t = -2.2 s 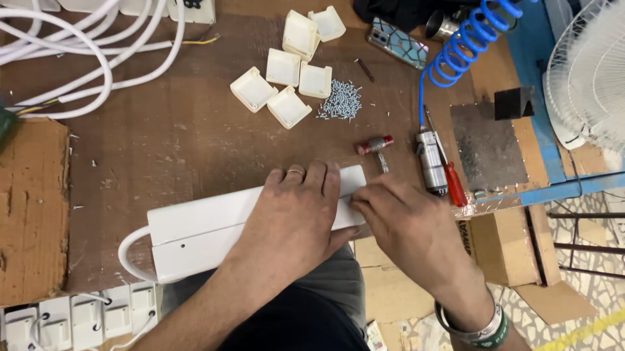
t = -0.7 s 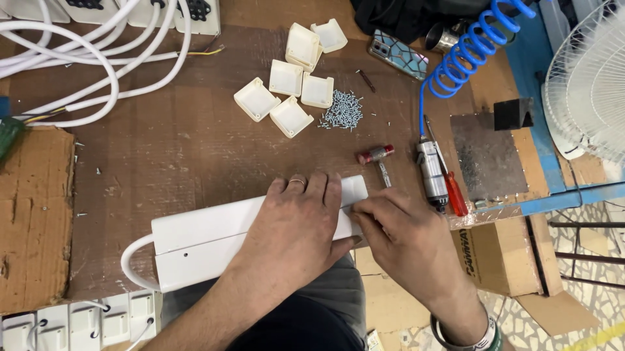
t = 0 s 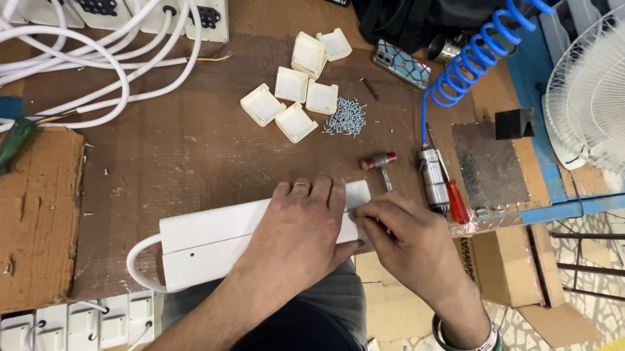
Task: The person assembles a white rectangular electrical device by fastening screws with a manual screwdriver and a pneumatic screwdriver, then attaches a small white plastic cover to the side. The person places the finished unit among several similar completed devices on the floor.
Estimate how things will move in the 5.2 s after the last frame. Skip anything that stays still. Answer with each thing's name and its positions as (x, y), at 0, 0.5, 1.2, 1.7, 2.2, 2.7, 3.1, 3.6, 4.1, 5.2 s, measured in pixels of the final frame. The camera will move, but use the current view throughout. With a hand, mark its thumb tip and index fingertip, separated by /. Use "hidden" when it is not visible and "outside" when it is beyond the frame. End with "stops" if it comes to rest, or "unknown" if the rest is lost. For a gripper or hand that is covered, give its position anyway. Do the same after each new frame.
red-handled screwdriver: (450, 183) (450, 183) (450, 183) (461, 186) (495, 186) (511, 242) (469, 240) (455, 240) (466, 233) (452, 251)
left hand: (357, 244)/(330, 184) (353, 240)/(328, 177) (352, 245)/(333, 176) (361, 240)/(329, 179) (362, 241)/(331, 185) (361, 237)/(328, 178) (362, 236)/(329, 178) (365, 237)/(330, 176) (366, 235)/(330, 174) (380, 232)/(343, 179)
right hand: (364, 225)/(360, 215) (359, 229)/(364, 205) (363, 219)/(362, 211) (402, 197)/(412, 192) (512, 193)/(523, 192) (491, 252)/(596, 269) outside/(603, 258) (539, 270)/(593, 265) (479, 261)/(580, 295) outside/(565, 193)

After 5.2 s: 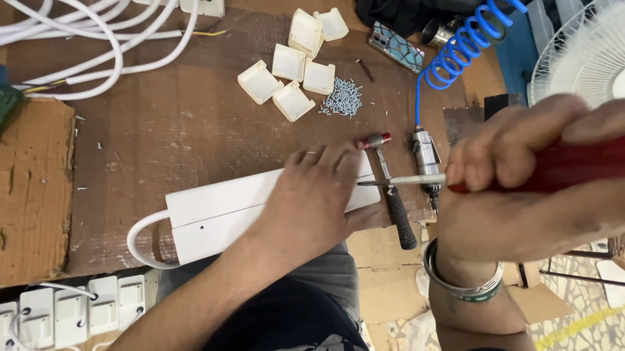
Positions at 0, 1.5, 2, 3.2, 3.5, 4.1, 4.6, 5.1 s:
white rectangular device with cord: (273, 207) (269, 213) (273, 210) (270, 224) (271, 225) (274, 227) (271, 218) (270, 206)
red-handled screwdriver: (469, 177) (438, 206) (441, 143) (549, 193) (541, 218) (437, 178) (409, 174) (403, 167)
left hand: (383, 204)/(348, 154) (358, 199)/(365, 191) (342, 199)/(366, 173) (350, 200)/(360, 184) (354, 203)/(357, 187) (326, 243)/(307, 199) (278, 243)/(253, 184) (240, 244)/(180, 167)
right hand: outside/(570, 125) (491, 162)/(498, 166) (565, 60)/(512, 122) outside outside (423, 171)/(447, 170) (402, 194)/(409, 186) (422, 200)/(439, 192)

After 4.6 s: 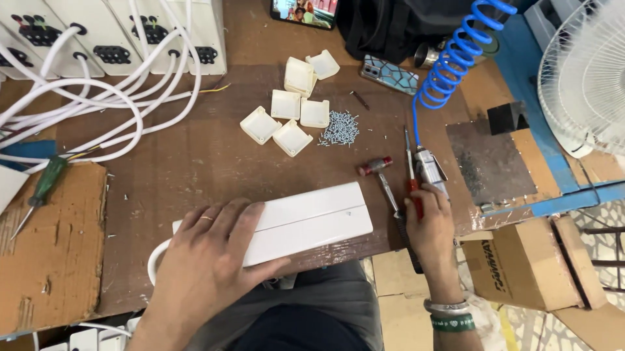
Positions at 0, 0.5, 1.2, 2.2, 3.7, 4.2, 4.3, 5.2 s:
white rectangular device with cord: (273, 234) (273, 224) (271, 220) (256, 225) (273, 223) (279, 224) (276, 222) (276, 213)
small red-headed hammer: (396, 211) (396, 211) (400, 184) (170, 194) (209, 191) (234, 164) (276, 120) (406, 198)
left hand: (282, 258)/(254, 204) (249, 262)/(190, 196) (228, 266)/(188, 200) (221, 265)/(192, 205) (233, 265)/(203, 201) (235, 266)/(206, 203) (228, 268)/(204, 208) (352, 231)/(329, 172)
right hand: (409, 204)/(414, 195) (431, 209)/(447, 199) (419, 216)/(415, 204) (227, 155)/(161, 175) (273, 160)/(213, 183) (303, 153)/(238, 132) (350, 155)/(314, 80) (418, 221)/(424, 208)

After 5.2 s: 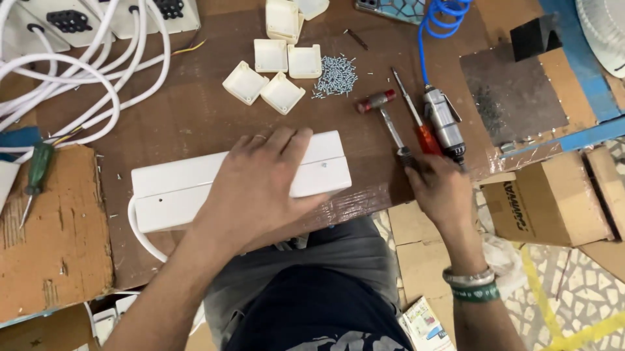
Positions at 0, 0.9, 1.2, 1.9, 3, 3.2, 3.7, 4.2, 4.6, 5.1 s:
white rectangular device with cord: (241, 181) (237, 190) (237, 191) (243, 184) (230, 164) (229, 164) (230, 164) (231, 163) (230, 161) (228, 157)
small red-headed hammer: (401, 149) (384, 152) stops
silver pneumatic screwdriver: (444, 124) (444, 124) (444, 124) (451, 102) outside outside outside outside (286, 6) (320, 12)
small silver screw: (323, 165) (316, 170) (315, 171) (302, 130) stops
left hand: (330, 193)/(299, 129) (312, 203)/(302, 137) (309, 203)/(298, 140) (324, 195)/(302, 127) (304, 171)/(278, 131) (304, 171)/(278, 130) (303, 171)/(280, 124) (305, 170)/(277, 127) (304, 168)/(274, 130) (306, 169)/(271, 146)
right hand: (413, 173)/(420, 158) (321, 175)/(329, 167) (325, 177)/(323, 168) (441, 110)/(455, 104) (268, 46)/(253, 8) (272, 54)/(254, 9) (271, 53)/(252, 9) (287, 92)/(254, 70) (278, 109)/(252, 87) (305, 120)/(270, 92)

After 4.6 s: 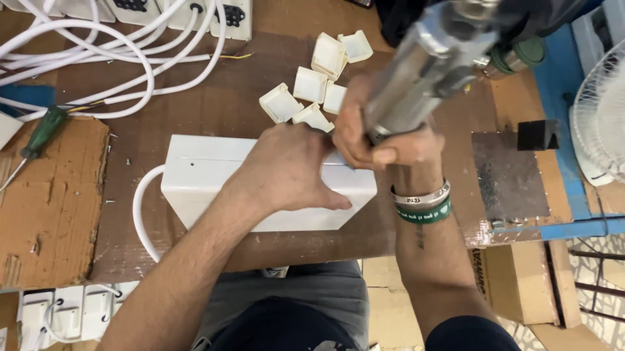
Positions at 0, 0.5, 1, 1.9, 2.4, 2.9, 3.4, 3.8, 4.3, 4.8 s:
white rectangular device with cord: (270, 181) (270, 178) (269, 178) (267, 207) (266, 210) (264, 210) (252, 202) (264, 206) (256, 204) (254, 206)
silver pneumatic screwdriver: (415, 78) (439, 89) (457, 85) (466, 181) (456, 189) stops
small silver screw: hidden hidden hidden hidden hidden (392, 129) (373, 116) (212, 201) (171, 216) (170, 214)
left hand: (341, 206)/(318, 162) (343, 207)/(312, 176) (340, 208)/(322, 171) (339, 237)/(339, 173) (341, 241)/(339, 175) (340, 235)/(335, 171) (247, 234)/(218, 164) (248, 235)/(191, 171) (245, 228)/(185, 163) (245, 228)/(184, 164)
right hand: (376, 160)/(354, 134) (396, 175)/(371, 143) (408, 165)/(377, 124) (451, 195)/(477, 186) (436, 166)/(441, 165) (391, 129)/(397, 130) (374, 122)/(380, 109) (226, 200)/(215, 193) (190, 216)/(179, 208) (194, 218)/(177, 211)

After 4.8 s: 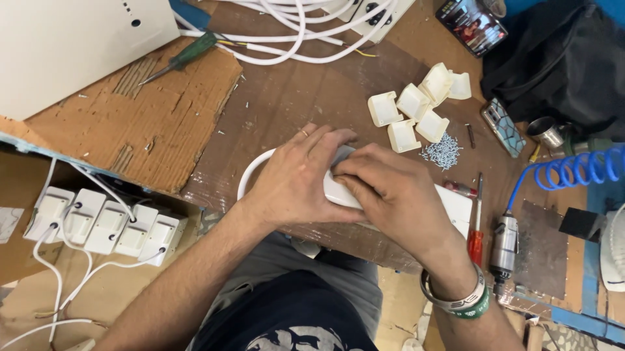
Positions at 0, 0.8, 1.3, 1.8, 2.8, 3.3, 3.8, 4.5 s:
silver pneumatic screwdriver: (504, 249) (504, 249) (504, 249) (504, 249) (526, 239) (583, 161) (524, 155) (476, 156)
small silver screw: (333, 173) (342, 174) (346, 175) (335, 178) (335, 168) (335, 162) stops
left hand: (364, 210)/(353, 136) (358, 208)/(358, 139) (361, 208)/(361, 140) (353, 202)/(356, 145) (355, 210)/(340, 125) (355, 172)/(348, 138) (348, 169)/(344, 147) (359, 168)/(346, 143)
right hand: (345, 184)/(338, 172) (353, 182)/(345, 177) (358, 186)/(351, 183) (339, 186)/(348, 189) (522, 238)/(522, 243) (532, 151)/(536, 115) (432, 147)/(441, 112) (365, 172)/(384, 122)

